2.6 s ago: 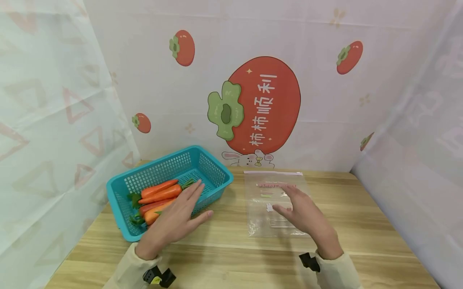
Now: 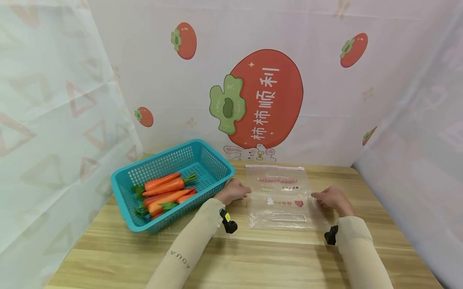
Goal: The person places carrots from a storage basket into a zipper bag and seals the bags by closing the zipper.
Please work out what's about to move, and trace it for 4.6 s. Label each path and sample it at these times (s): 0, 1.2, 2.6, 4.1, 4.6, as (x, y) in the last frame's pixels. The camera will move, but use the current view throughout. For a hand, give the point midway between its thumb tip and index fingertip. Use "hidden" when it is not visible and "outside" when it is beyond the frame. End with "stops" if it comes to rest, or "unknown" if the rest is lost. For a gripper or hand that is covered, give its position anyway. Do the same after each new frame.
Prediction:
clear zipper bag with pink print: (279, 197) (287, 199) (277, 166) (275, 224) (277, 231)
left hand: (249, 195) (253, 193) (233, 164) (247, 197) (255, 204)
right hand: (317, 201) (322, 191) (326, 162) (274, 177) (262, 177)

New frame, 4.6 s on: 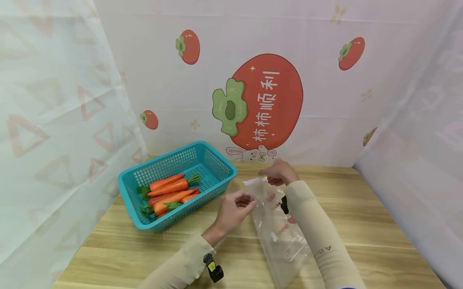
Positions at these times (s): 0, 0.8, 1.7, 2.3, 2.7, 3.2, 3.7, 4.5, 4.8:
clear zipper bag with pink print: (279, 229) (282, 229) (271, 191) (262, 184) (268, 184) (265, 184) (261, 180) (264, 186) (261, 181)
left hand: (257, 202) (253, 198) (242, 170) (240, 189) (233, 194) (233, 186) (231, 175) (226, 184) (229, 178)
right hand: (264, 177) (267, 176) (262, 162) (261, 162) (277, 156) (281, 160) (277, 166) (283, 158) (278, 158)

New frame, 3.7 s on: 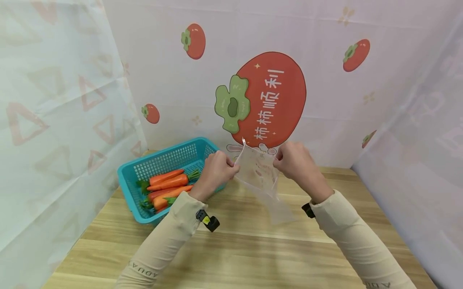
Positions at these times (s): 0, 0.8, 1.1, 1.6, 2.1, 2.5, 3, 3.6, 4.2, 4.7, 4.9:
orange carrot with green top: (172, 182) (172, 182) (172, 182) (172, 182) (172, 182) (172, 182) (172, 182) (172, 182) (182, 180) stops
left hand: (233, 173) (227, 181) (230, 175) (229, 171) (223, 165) (209, 163) (192, 173) (185, 174) (186, 179) stops
right hand: (280, 165) (285, 157) (280, 157) (277, 155) (272, 155) (271, 156) stops

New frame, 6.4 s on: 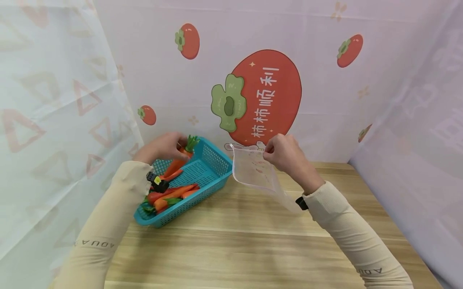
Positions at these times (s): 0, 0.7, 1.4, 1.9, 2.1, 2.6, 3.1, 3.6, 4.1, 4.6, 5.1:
orange carrot with green top: (179, 162) (197, 153) (226, 147) (241, 152) (243, 156) (247, 164) (253, 168) (267, 190) stops
left hand: (187, 156) (201, 145) (224, 136) (238, 143) (242, 148) (250, 163) (257, 169) (247, 159) (219, 154) (198, 164) (190, 179)

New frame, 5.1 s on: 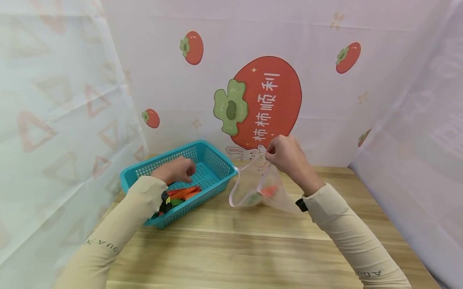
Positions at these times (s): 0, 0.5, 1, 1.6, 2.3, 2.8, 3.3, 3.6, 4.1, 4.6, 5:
orange carrot with green top: (179, 194) (179, 194) (187, 189) (183, 190) (174, 180) (171, 175) (179, 159) (183, 158) (188, 153) (198, 152) (209, 155)
left hand: (193, 180) (191, 184) (189, 189) (187, 191) (185, 179) (179, 161) (176, 147) (173, 147) (170, 146) (180, 148) (191, 153)

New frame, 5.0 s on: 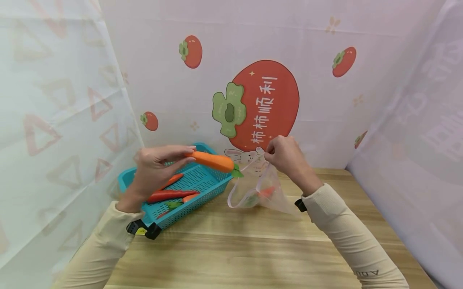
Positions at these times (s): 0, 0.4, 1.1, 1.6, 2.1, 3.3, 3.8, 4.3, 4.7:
orange carrot with green top: (214, 161) (229, 164) (242, 169) (247, 178) (252, 185) (257, 199) stops
left hand: (192, 157) (209, 160) (226, 167) (237, 178) (245, 188) (205, 177) (192, 192) (186, 202) (184, 204)

